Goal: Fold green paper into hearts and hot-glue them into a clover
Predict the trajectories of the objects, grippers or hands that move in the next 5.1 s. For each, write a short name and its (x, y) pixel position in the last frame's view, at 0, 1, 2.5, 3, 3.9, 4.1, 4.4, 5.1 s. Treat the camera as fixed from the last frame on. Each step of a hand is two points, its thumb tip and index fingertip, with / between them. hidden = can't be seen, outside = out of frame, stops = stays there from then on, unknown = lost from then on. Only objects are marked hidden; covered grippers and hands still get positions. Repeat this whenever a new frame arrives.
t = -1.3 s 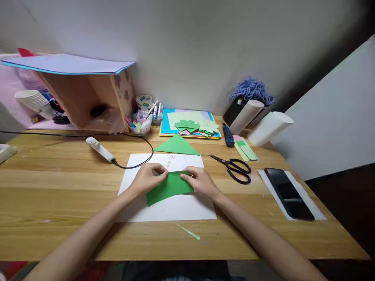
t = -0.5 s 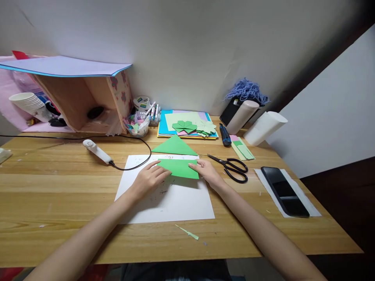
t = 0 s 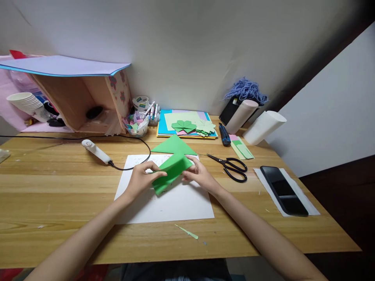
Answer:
green square folding paper: (172, 173) (175, 173) (180, 166) (179, 170) (186, 163) stops
left hand: (165, 173)/(159, 175) (166, 173)/(171, 178) (175, 165)/(175, 157) (185, 162)/(181, 156) (189, 153)/(179, 160) (189, 154)/(179, 160) (189, 154)/(180, 161) (190, 154)/(183, 160)
right hand: (182, 172)/(183, 158) (197, 171)/(195, 173) (192, 163)/(196, 167) (193, 160)/(195, 166) (196, 157)/(194, 158) (197, 158)/(195, 157) (199, 154)/(195, 157) (199, 156)/(196, 157)

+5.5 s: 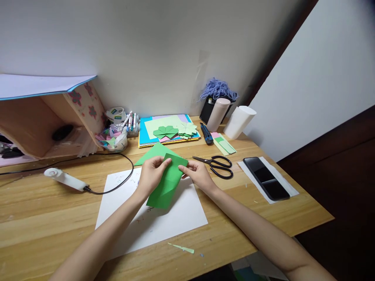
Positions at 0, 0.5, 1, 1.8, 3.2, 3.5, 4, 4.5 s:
green square folding paper: (168, 181) (174, 183) (170, 184) (173, 181) (180, 162) (180, 161) (181, 162) (166, 170)
left hand: (171, 159)/(169, 167) (169, 160)/(164, 170) (167, 158)/(164, 163) (172, 169)/(173, 172) (156, 163)/(154, 167) (168, 181)/(175, 160) (176, 174)/(178, 161) (158, 158)/(161, 158)
right hand: (179, 168)/(176, 168) (179, 168)/(178, 174) (174, 175)/(177, 183) (180, 169)/(179, 167) (195, 152)/(193, 152) (192, 154)/(189, 157) (187, 158)/(183, 160) (188, 156)/(186, 148)

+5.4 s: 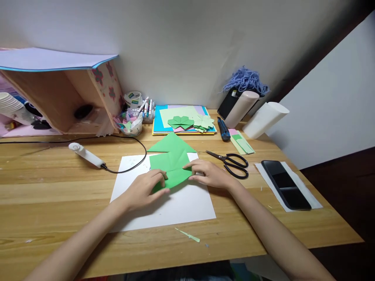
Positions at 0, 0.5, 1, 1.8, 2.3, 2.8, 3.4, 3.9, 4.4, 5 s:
green square folding paper: (171, 169) (170, 168) (171, 167) (170, 163) (170, 165) (171, 158) (176, 172) (171, 175) stops
left hand: (168, 190)/(165, 187) (161, 178)/(161, 183) (162, 177)/(156, 179) (168, 185)/(177, 179) (149, 194)/(164, 186) (168, 178)/(168, 175) (168, 170)/(173, 165) (169, 171)/(172, 161) stops
right hand: (190, 179)/(197, 181) (188, 172)/(192, 176) (187, 169)/(195, 172) (183, 181)/(176, 183) (198, 180)/(190, 182) (191, 171)/(189, 173) (183, 155)/(188, 159) (183, 168)/(172, 163) (183, 171)/(173, 167) (183, 172)/(174, 168)

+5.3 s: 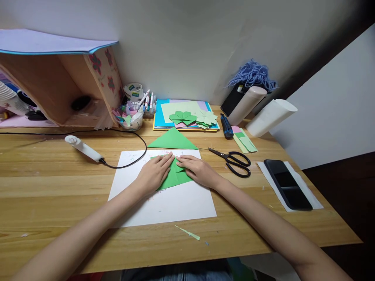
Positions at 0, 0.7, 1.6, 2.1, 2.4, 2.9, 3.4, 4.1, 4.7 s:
left hand: (171, 170)/(176, 157) (173, 185)/(180, 168) (163, 166)/(156, 155) (161, 169)/(172, 160) (161, 171)/(173, 161) (170, 186)/(173, 163) (174, 195)/(161, 176) (163, 173)/(159, 169) (165, 172)/(164, 169)
right hand: (187, 169)/(176, 165) (201, 175)/(192, 173) (182, 171)/(172, 166) (182, 171)/(170, 160) (183, 171)/(171, 161) (178, 175)/(170, 166) (177, 183)/(169, 172) (178, 171)/(179, 167) (179, 168)/(179, 165)

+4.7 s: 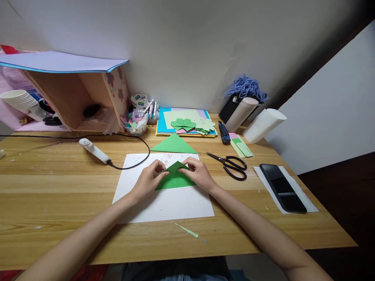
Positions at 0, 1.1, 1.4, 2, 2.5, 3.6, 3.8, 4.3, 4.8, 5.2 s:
green square folding paper: (175, 176) (174, 168) (174, 168) (174, 169) (175, 168) (176, 168) (178, 167) (180, 167) (181, 175) (176, 179)
left hand: (167, 172)/(166, 170) (169, 173)/(166, 177) (169, 172)/(163, 175) (168, 170)/(160, 173) (170, 168)/(162, 171) (167, 174)/(165, 167) (163, 174)/(166, 168) (180, 179)/(183, 166) (177, 168)/(177, 176) (177, 168)/(180, 167)
right hand: (180, 169)/(180, 167) (181, 170)/(183, 172) (180, 169)/(184, 171) (179, 168)/(186, 168) (180, 167)/(187, 168) (185, 172)/(193, 170) (188, 172)/(195, 170) (187, 174)/(183, 173) (187, 166)/(183, 168) (185, 168)/(182, 169)

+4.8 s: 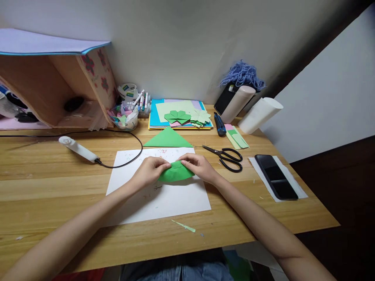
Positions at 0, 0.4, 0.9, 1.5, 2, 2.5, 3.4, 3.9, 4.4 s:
green square folding paper: (176, 172) (171, 176) (171, 178) (172, 181) (170, 183) (171, 176) (174, 174) stops
left hand: (171, 165)/(171, 173) (171, 165)/(175, 163) (174, 169)/(171, 171) (176, 173)/(172, 175) (175, 173)/(171, 178) (174, 169)/(173, 166) (170, 164)/(172, 165) (168, 167)/(170, 165) (167, 168)/(170, 167)
right hand: (182, 162)/(178, 164) (180, 164)/(177, 165) (179, 165)/(179, 168) (175, 166)/(177, 169) (172, 169)/(174, 171) (173, 167)/(176, 165) (174, 165)/(174, 165) stops

